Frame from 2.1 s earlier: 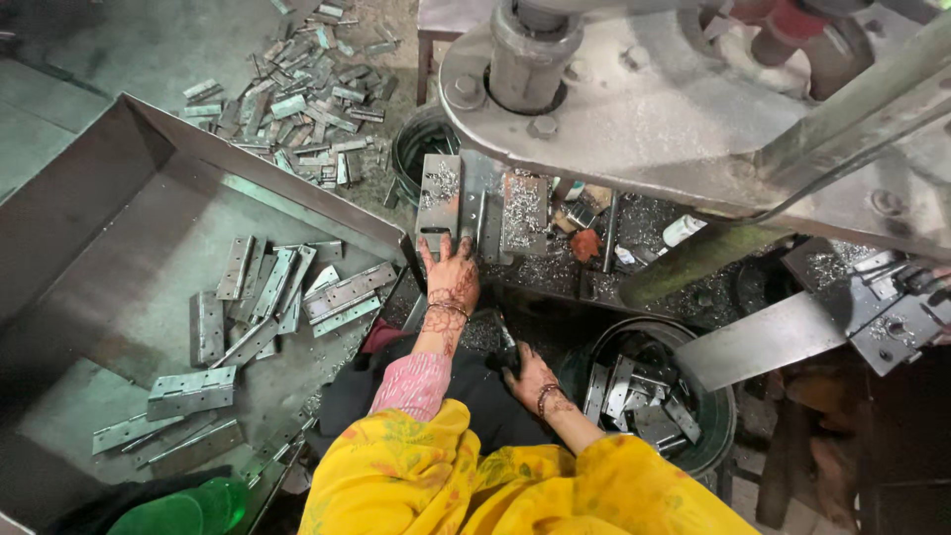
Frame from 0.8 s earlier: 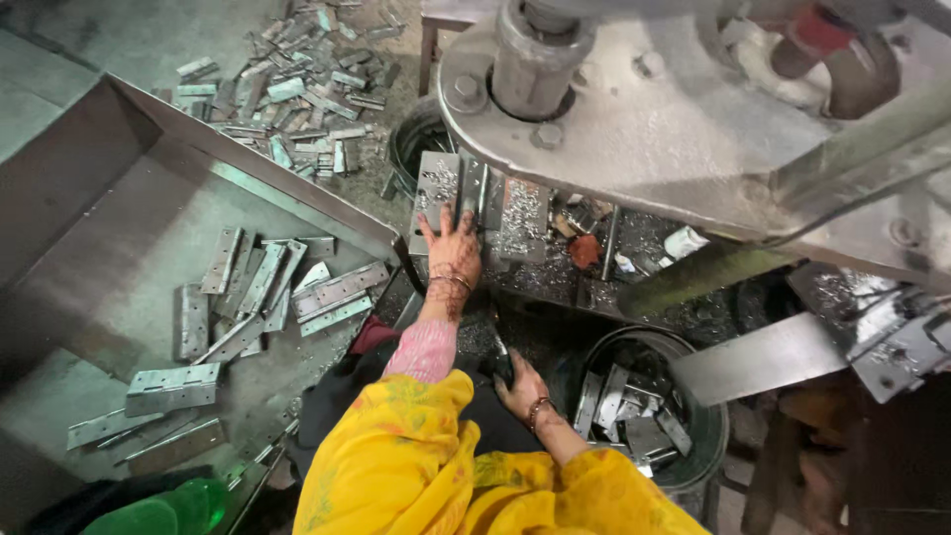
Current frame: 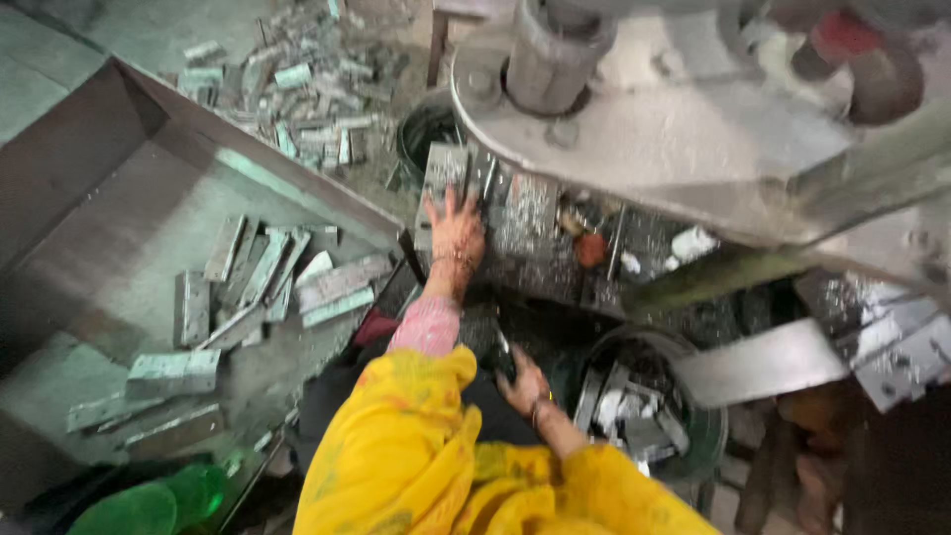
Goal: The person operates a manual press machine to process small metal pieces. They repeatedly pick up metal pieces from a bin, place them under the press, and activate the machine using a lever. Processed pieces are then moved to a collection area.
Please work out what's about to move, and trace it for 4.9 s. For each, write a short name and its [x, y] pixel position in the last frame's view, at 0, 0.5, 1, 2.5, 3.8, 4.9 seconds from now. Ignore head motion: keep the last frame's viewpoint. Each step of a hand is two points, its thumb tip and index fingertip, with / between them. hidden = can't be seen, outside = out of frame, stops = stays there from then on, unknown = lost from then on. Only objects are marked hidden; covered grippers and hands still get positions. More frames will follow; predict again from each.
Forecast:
bent metal lever with black grip: [502, 342] [503, 321] [499, 312] [499, 332] [494, 352] [494, 332]
steel hinge: hidden hidden hidden [449, 237] [477, 230] [474, 209]
left hand: [475, 229]/[474, 222] [271, 253]/[293, 245] [325, 360]/[321, 354] [437, 262]/[432, 249] [462, 274]/[464, 258] [471, 256]/[466, 248]
right hand: [493, 376]/[510, 344] [502, 359]/[512, 328] [500, 354]/[514, 324] [494, 369]/[512, 335] [488, 379]/[506, 345] [492, 370]/[510, 333]

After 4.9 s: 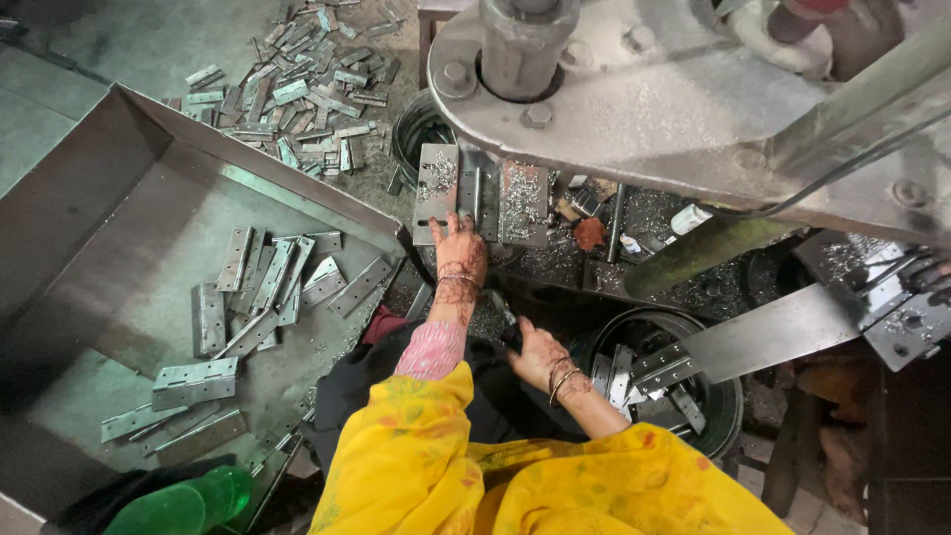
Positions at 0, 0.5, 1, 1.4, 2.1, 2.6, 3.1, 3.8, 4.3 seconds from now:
bent metal lever with black grip: [507, 317] [506, 337] [507, 319] [508, 328] [501, 329] [505, 332] [505, 328] [507, 312] [504, 309]
steel hinge: [477, 198] [478, 198] [482, 184] [481, 181] [479, 179] [476, 182] [481, 174] [478, 229] [497, 254]
left hand: [477, 245]/[473, 237] [475, 246]/[473, 239] [474, 232]/[475, 226] [473, 232]/[474, 222] [471, 232]/[471, 218] [467, 223]/[468, 216] [468, 214]/[470, 206] [461, 277]/[459, 266] [460, 255]/[462, 238]
right hand: [507, 353]/[522, 317] [504, 361]/[518, 327] [509, 357]/[522, 327] [508, 362]/[521, 328] [500, 361]/[514, 328] [504, 366]/[517, 334] [501, 364]/[516, 330] [505, 348]/[520, 316] [524, 285]/[541, 257]

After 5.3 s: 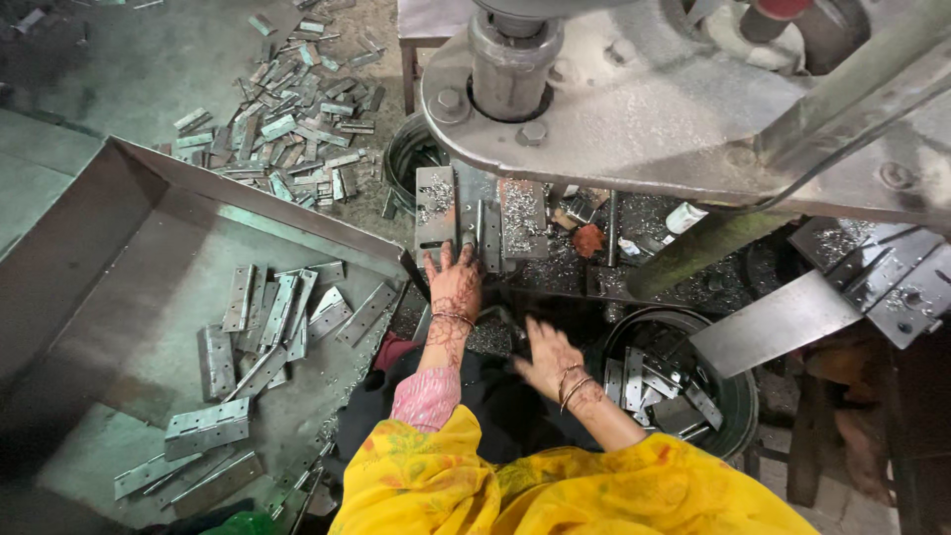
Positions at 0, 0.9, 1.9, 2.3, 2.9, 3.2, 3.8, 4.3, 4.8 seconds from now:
steel hinge: [481, 232] [479, 217] [482, 198] [478, 197] [481, 187] [471, 182] stops
steel hinge: [366, 314] [366, 314] [366, 314] [366, 314] [366, 314] [366, 312] [366, 310] [335, 339] [405, 272]
left hand: [476, 271]/[476, 260] [472, 261]/[475, 248] [474, 242]/[477, 230] [472, 249]/[470, 237] [473, 239]/[475, 220] [367, 277]/[362, 266] [368, 334]/[364, 313] [330, 355]/[312, 336] [385, 283]/[370, 251]

